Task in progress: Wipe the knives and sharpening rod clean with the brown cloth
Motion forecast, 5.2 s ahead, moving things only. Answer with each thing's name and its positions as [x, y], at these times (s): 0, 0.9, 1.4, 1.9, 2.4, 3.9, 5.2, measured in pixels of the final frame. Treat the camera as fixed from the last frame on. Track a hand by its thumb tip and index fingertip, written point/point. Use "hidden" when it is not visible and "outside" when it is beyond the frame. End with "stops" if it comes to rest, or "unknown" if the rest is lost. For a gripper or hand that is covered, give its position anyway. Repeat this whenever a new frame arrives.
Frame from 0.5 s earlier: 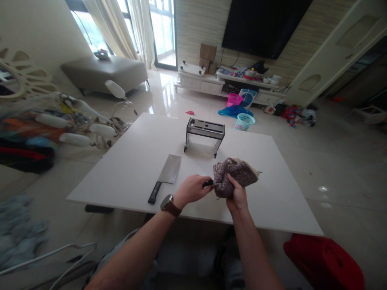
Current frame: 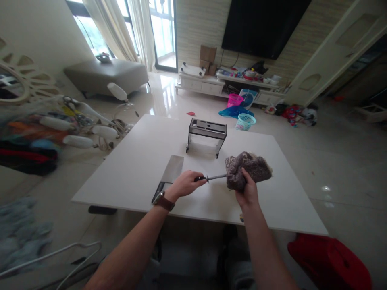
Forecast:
brown cloth: [247, 170] [257, 176] [225, 182] [249, 178] [229, 183] [220, 179] [227, 179]
sharpening rod with black handle: [221, 176] [222, 185] [227, 178] [217, 185] [221, 178] [222, 176] [224, 180]
left hand: [207, 181]/[202, 185] [204, 186]/[198, 197] [211, 190]/[206, 196] [201, 186]/[197, 195] [207, 185]/[204, 196] [209, 184]/[207, 191] [211, 191]/[206, 197]
right hand: [240, 168]/[242, 163] [248, 174]/[250, 169] [217, 183]/[221, 176] [242, 177]/[246, 173] [224, 185]/[226, 177] [215, 178]/[216, 174] [223, 179]/[225, 174]

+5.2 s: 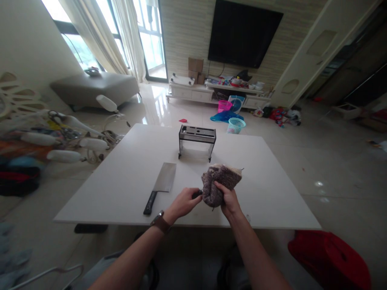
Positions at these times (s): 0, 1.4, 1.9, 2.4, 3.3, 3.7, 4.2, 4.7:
brown cloth: [220, 182] [247, 171] [220, 174] [208, 181] [208, 185] [207, 186] [209, 191] [192, 179]
sharpening rod with black handle: [216, 183] [205, 174] [198, 154] [192, 152] [210, 159] [211, 161] [230, 162] [250, 158]
left hand: [204, 196]/[199, 202] [191, 181]/[187, 192] [203, 180]/[197, 184] [204, 185]/[201, 176] [202, 188]/[200, 188] [202, 188]/[201, 188] [208, 193]/[206, 187] [185, 171]/[189, 171]
right hand: [215, 182]/[217, 177] [241, 170]/[247, 167] [226, 177]/[222, 170] [217, 184]/[214, 179] [202, 188]/[200, 187] [199, 184]/[201, 184] [212, 176]/[212, 174] [231, 173]/[230, 173]

